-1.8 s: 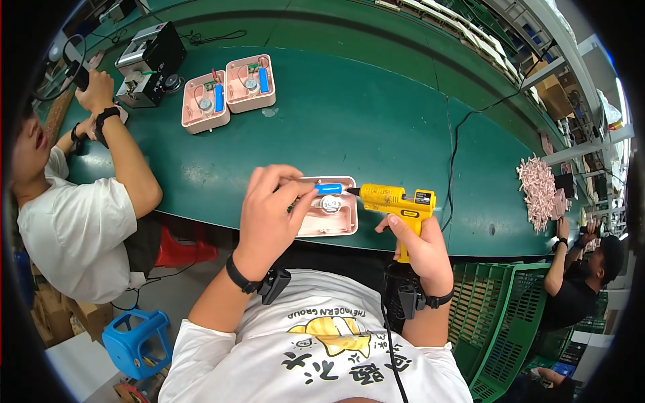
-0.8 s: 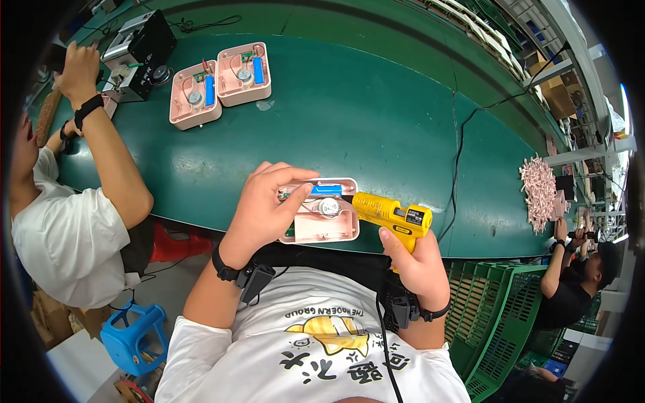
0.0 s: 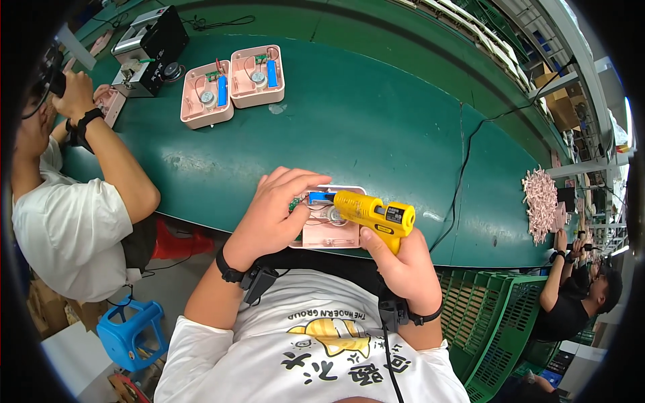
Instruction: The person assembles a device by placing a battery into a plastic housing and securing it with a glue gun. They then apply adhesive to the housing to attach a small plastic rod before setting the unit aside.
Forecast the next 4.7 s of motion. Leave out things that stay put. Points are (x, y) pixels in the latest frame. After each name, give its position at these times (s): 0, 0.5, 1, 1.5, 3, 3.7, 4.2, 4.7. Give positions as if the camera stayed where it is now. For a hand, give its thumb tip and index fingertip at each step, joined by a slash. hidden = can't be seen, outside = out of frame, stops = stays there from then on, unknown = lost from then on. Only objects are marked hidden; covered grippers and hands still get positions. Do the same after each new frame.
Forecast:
yellow hot glue gun: (379, 215) (439, 209) (448, 210) (442, 209) (421, 233) (372, 220) (406, 229) (408, 233)
pink plastic housing: (328, 218) (315, 212) (344, 78) (461, 82) stops
blue cylindrical battery: (324, 196) (314, 192) (335, 68) (455, 76) stops
blue cylindrical battery: (271, 74) (271, 74) (271, 74) (271, 74) (330, 181) (315, 175) (338, 200) (340, 204)
left hand: (299, 208)/(325, 182) (290, 196)/(310, 181) (333, 68)/(334, 59) (245, 111)/(239, 84) (330, 202)/(322, 191) (307, 191)/(307, 174) (324, 202)/(327, 192) (326, 206)/(326, 195)
right hand: (363, 235)/(359, 223) (424, 226)/(411, 218) (437, 222)/(427, 214) (432, 223)/(424, 213) (411, 253)/(402, 244) (362, 244)/(358, 240) (392, 247)/(389, 244) (394, 247)/(390, 247)

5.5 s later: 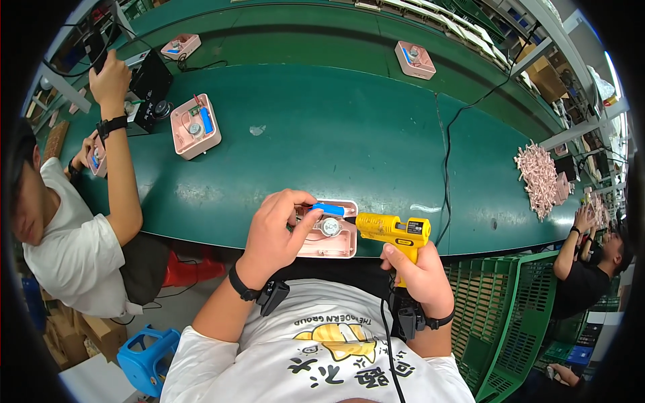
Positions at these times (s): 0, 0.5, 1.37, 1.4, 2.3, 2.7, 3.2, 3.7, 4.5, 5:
yellow hot glue gun: (396, 231) (393, 218) (389, 233) (386, 231) (430, 200) (431, 194) (428, 191) (435, 191) (448, 196) (438, 187)
pink plastic housing: (324, 229) (323, 227) (323, 234) (323, 233) (330, 217) stops
translucent glue stick: hidden hidden hidden hidden hidden hidden hidden hidden (241, 181) (355, 247)
left hand: (315, 213)/(309, 203) (308, 206)/(301, 200) (307, 213)/(312, 205) (306, 213)/(312, 205) (386, 124)/(400, 106) outside outside unknown
right hand: (386, 248)/(384, 246) (381, 238)/(380, 238) (377, 250)/(375, 245) (373, 249)/(371, 243) (419, 212)/(411, 205) (415, 206)/(409, 199) (416, 203)/(411, 196) (426, 204)/(418, 199) (434, 212)/(429, 198) (414, 211)/(439, 188)

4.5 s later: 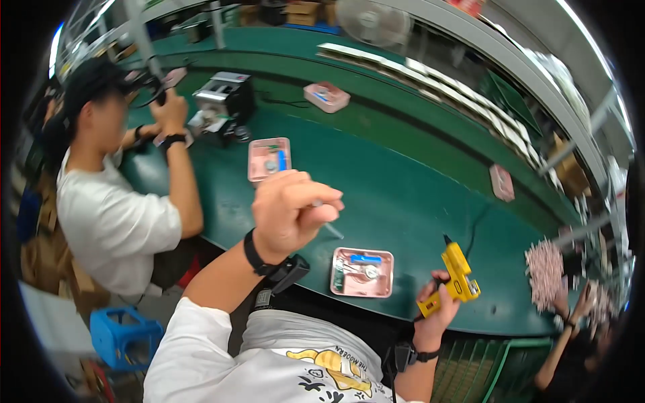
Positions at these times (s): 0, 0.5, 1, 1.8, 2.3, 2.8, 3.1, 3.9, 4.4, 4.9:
yellow hot glue gun: (459, 274) (452, 262) (433, 259) (405, 279) (397, 283) (424, 279) (464, 282) (450, 277) (451, 277) (456, 278)
pink plastic housing: (362, 273) (362, 273) (362, 273) (362, 269) (362, 270) (369, 261) (396, 239) (468, 163) stops
pink plastic housing: (326, 97) (326, 97) (326, 97) (326, 97) (326, 97) (326, 97) (326, 97) (326, 97) (387, 122) (369, 245)
translucent glue stick: (326, 220) (381, 293) (354, 289) (483, 302) (480, 302) (491, 302) (481, 324) stops
blue cylindrical battery: (366, 260) (366, 260) (366, 260) (364, 256) (366, 256) (371, 247) (401, 226) (462, 155) stops
blue cylindrical battery: (321, 98) (321, 98) (321, 98) (321, 98) (321, 98) (321, 98) (321, 98) (321, 98) (358, 163) (392, 230)
left hand: (349, 215)/(341, 198) (380, 295)/(381, 287) (373, 284)/(367, 311) (338, 294)/(344, 263) (337, 296)/(342, 269) (341, 291)/(347, 256) (366, 262)/(374, 219) (383, 142)/(384, 123) (376, 133)/(371, 118) (339, 266)/(340, 253)
right hand: (444, 285)/(443, 274) (429, 278)/(452, 264) (411, 265)/(440, 258) (394, 287)/(392, 279) (386, 291)/(385, 283) (409, 288)/(406, 281) (455, 286)/(446, 281) (442, 284)/(434, 279) (441, 284)/(435, 279) (448, 284)/(441, 279)

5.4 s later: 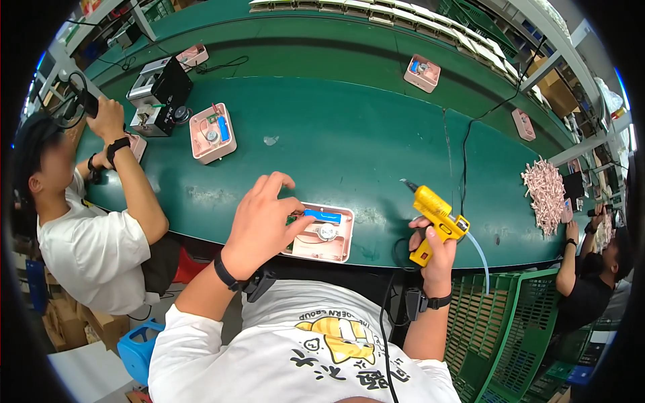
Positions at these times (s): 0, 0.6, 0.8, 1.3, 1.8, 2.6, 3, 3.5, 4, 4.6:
yellow hot glue gun: (438, 215) (350, 230) (343, 227) (351, 229) (389, 228) (392, 237) (395, 235) (390, 236) (393, 243) (358, 240)
translucent glue stick: (483, 260) (457, 246) (452, 245) (457, 233) (481, 246) (480, 247) (478, 249) (481, 260) (480, 261) (458, 245)
blue cylindrical battery: (322, 216) (305, 182) (309, 186) (307, 187) (322, 209) (324, 217) stops
left hand: (303, 216)/(294, 212) (296, 199)/(290, 200) (298, 202)/(292, 203) (298, 203)/(291, 203) (308, 218)/(304, 209) (313, 223)/(311, 214) (309, 218)/(304, 214) (312, 218)/(314, 209) (312, 221)/(315, 216) (299, 233)/(315, 205)
right hand: (430, 227)/(424, 219) (345, 247)/(343, 233) (338, 244)/(337, 230) (344, 246)/(341, 233) (378, 243)/(377, 232) (381, 252)/(379, 242) (383, 248)/(380, 241) (378, 250)/(378, 239) (381, 258)/(380, 248) (350, 257)/(347, 245)

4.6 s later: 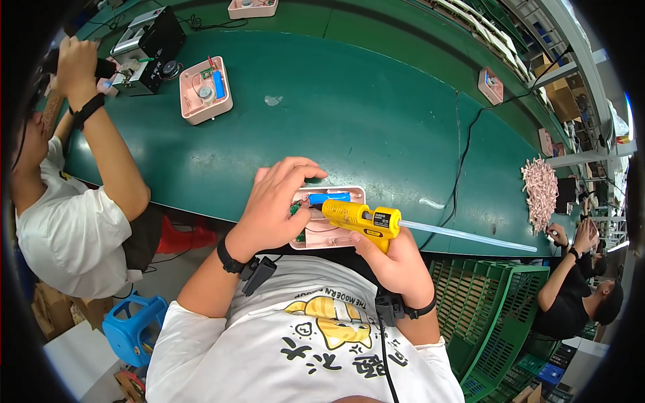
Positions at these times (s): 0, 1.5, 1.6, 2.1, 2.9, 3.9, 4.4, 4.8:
yellow hot glue gun: (364, 220) (435, 193) (435, 192) (437, 194) (440, 191) (437, 203) (441, 208) (388, 209)
pink plastic housing: (328, 218) (463, 46) stops
pink plastic housing: (253, 7) (253, 7) (253, 7) outside (384, 204) (358, 218) stops
translucent glue stick: (468, 236) (477, 239) (477, 239) (476, 237) (479, 235) (480, 241) (482, 245) (479, 234)
blue cylindrical battery: (330, 198) (454, 37) stops
blue cylindrical battery: hidden hidden hidden hidden (357, 192) (345, 194) (350, 192) (323, 161)
left hand: (299, 208)/(319, 179) (307, 44)/(305, 25) (294, 36)/(291, 16) (280, 25)/(279, 17) (330, 207)/(338, 172) (332, 197)/(325, 188) (334, 201)/(330, 190) (327, 177)/(321, 163)
right hand: (356, 238)/(352, 225) (430, 204)/(416, 200) (429, 203)/(415, 200) (434, 205)/(417, 200) (442, 204)/(421, 200) (430, 219)/(419, 209) (434, 225)/(422, 216) (379, 228)/(373, 213)

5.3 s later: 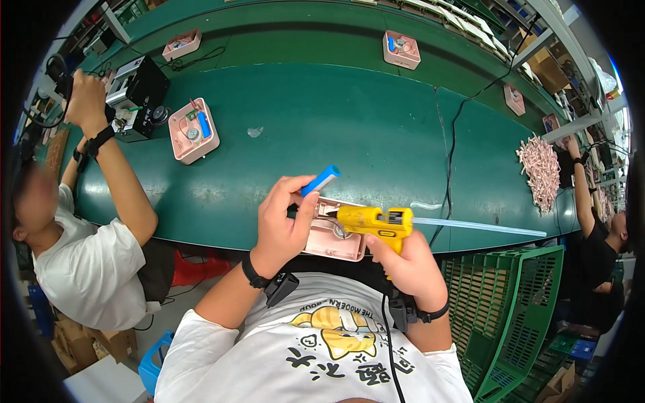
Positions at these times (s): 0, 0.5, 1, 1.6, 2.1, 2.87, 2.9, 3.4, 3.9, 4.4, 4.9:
yellow hot glue gun: (378, 223) (406, 232) (412, 237) (404, 235) (403, 240) (371, 240) (372, 241) (369, 237) (444, 199) (438, 202) (440, 204)
pink plastic housing: (333, 230) (333, 230) (333, 230) (336, 239) (335, 239) (333, 240) (333, 240) (335, 241) (318, 153) (336, 37) (336, 37)
pink plastic housing: (181, 44) (181, 44) (181, 44) (181, 44) (181, 44) (181, 44) (181, 44) (181, 44) (181, 44) (181, 44) (266, 17)
translucent glue stick: (480, 226) (499, 263) (498, 249) (492, 264) (488, 252) (471, 244) (472, 244) (475, 249) (482, 253) stops
blue cylindrical battery: (319, 180) (341, 207) (344, 214) (339, 220) (338, 220) (335, 222) (334, 222) (334, 221) (314, 137) (324, 34) (324, 34)
left hand: (314, 196)/(312, 181) (328, 211)/(334, 199) (332, 217)/(327, 209) (323, 218)/(323, 210) (321, 220)/(325, 212) (310, 233)/(331, 210) (309, 234)/(330, 211) (305, 233)/(323, 211) (292, 139)/(298, 131) (270, 67)/(264, 48) (239, 53)/(236, 38)
right hand: (369, 240)/(367, 233) (394, 248)/(392, 235) (401, 253)/(398, 241) (393, 250)/(391, 238) (393, 256)/(388, 248) (364, 261)/(359, 250) (365, 261)/(360, 249) (361, 254)/(354, 240) (436, 209)/(425, 206) (428, 211)/(419, 207) (429, 213)/(420, 209)

